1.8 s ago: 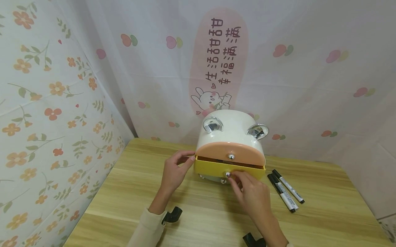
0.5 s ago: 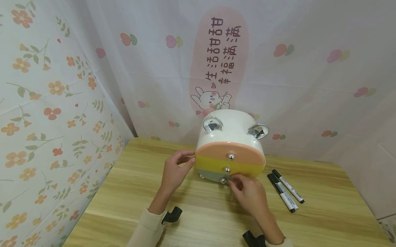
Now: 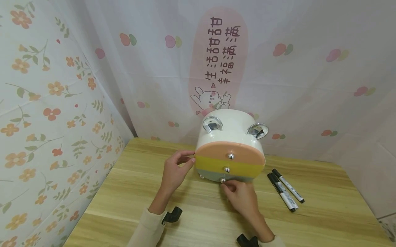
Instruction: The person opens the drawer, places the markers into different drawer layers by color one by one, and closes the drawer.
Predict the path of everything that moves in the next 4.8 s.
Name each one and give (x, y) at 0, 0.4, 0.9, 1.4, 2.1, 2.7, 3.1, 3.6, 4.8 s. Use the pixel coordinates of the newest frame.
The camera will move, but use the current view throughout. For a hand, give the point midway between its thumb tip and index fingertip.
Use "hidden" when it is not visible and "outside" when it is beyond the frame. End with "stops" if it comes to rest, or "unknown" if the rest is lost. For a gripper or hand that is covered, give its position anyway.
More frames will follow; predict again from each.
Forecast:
gray-green drawer: (224, 178) (224, 178) (225, 177) (225, 177) (225, 177) (225, 180) (225, 185) (225, 190) (225, 193)
right hand: (225, 185) (223, 186) (224, 186) (223, 185) (223, 183) (222, 189) (222, 197) (222, 211) (254, 188)

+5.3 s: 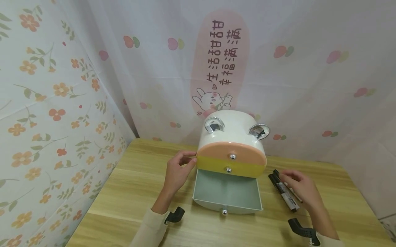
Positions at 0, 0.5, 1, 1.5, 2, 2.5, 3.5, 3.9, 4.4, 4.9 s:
white marker with black cap: (289, 187) (289, 187) (289, 185) (289, 186) (292, 180) (291, 173) (295, 181) (283, 185) (259, 185) (246, 185)
right hand: (283, 174) (294, 183) (294, 189) (295, 189) (299, 182) (297, 177) (300, 186) (288, 189) (265, 188) (251, 189)

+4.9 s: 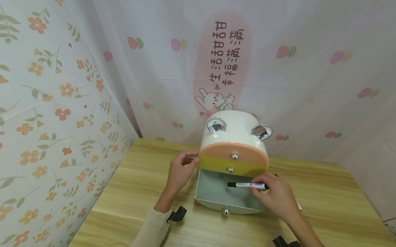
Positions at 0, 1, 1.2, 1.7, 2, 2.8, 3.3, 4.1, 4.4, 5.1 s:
white marker with black cap: (248, 185) (237, 192) (236, 192) (234, 193) (233, 195) (232, 195) (230, 193) (225, 190) stops
right hand: (253, 189) (244, 195) (244, 195) (244, 197) (242, 199) (243, 200) (242, 200) (268, 189) (280, 189) (292, 192)

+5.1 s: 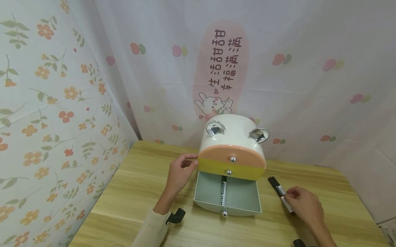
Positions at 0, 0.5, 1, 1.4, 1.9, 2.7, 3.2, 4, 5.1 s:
white marker with black cap: (285, 193) (285, 193) (286, 193) (286, 193) (287, 193) (283, 191) (280, 190) (279, 192) (258, 193)
right hand: (289, 194) (290, 197) (291, 199) (292, 199) (292, 197) (289, 195) (287, 195) (288, 200) (267, 199)

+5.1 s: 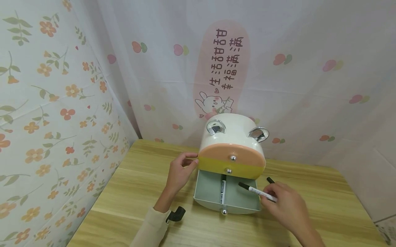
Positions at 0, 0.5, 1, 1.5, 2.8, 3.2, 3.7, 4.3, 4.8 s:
white marker with black cap: (257, 191) (254, 193) (249, 192) (242, 191) (226, 191) stops
right hand: (266, 198) (262, 197) (255, 196) (249, 195) (262, 191) (277, 190) (288, 194) (291, 200) (292, 202)

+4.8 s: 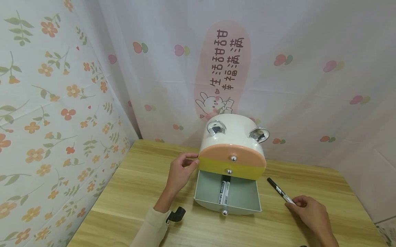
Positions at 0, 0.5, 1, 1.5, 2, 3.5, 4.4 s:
black and white marker: (284, 195) (284, 195) (284, 193) (286, 193) (287, 192) (276, 191) (258, 184)
right hand: (292, 203) (292, 203) (292, 200) (296, 197) (298, 196) (282, 193) (264, 185)

